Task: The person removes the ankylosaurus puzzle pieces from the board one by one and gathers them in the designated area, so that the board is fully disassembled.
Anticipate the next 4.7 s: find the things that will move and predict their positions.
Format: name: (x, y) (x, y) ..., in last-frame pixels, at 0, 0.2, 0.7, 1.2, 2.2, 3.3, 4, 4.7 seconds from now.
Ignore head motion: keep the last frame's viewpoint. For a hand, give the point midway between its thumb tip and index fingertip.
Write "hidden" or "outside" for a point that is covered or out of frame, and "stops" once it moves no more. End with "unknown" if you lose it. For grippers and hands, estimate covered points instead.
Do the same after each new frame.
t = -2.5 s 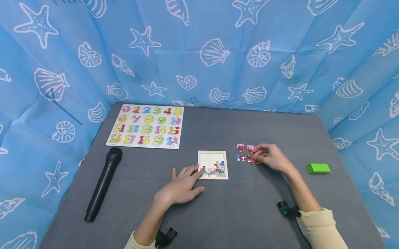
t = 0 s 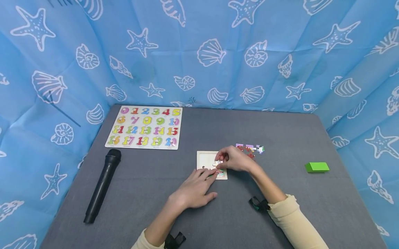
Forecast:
blue and purple jigsaw edge piece: (218, 164) (219, 163) (218, 164) (232, 160) (263, 158) stops
left hand: (221, 184) (222, 183) (222, 183) (222, 183) (220, 181) (218, 189) (220, 194) (220, 196)
right hand: (221, 165) (221, 165) (222, 163) (235, 159) (266, 157) (259, 158) (226, 162) (208, 170)

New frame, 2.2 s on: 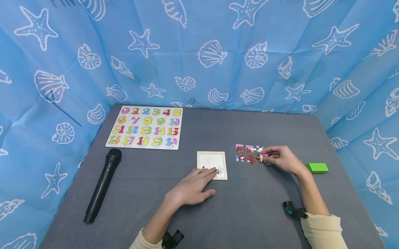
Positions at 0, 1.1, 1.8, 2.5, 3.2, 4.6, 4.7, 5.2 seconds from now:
teal jigsaw corner piece with dark red patch: (204, 171) (204, 171) (204, 171) (204, 171) (206, 169) (241, 168) stops
left hand: (220, 181) (218, 189) (220, 194) stops
right hand: (266, 157) (259, 158) (226, 162) (208, 170) (211, 166) (246, 165) stops

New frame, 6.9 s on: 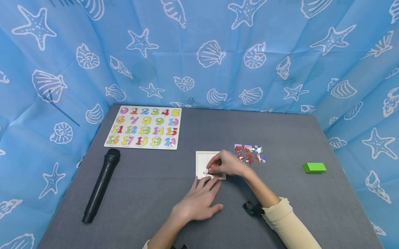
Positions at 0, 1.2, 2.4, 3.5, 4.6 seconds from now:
red and teal jigsaw edge piece: (209, 172) (218, 171) (253, 169) hidden hidden
left hand: (226, 195) (226, 195) (226, 196) (225, 192) (205, 182)
right hand: (212, 171) (222, 166) (255, 167) (233, 170) (223, 172)

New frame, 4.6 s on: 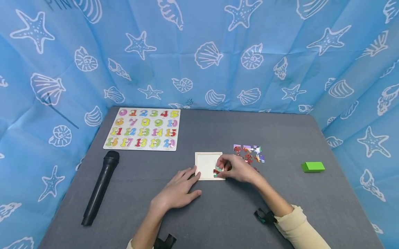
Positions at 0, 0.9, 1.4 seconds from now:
teal jigsaw corner piece with dinosaur foot: (218, 172) (253, 162) (265, 171)
right hand: (222, 173) (255, 162) (269, 167)

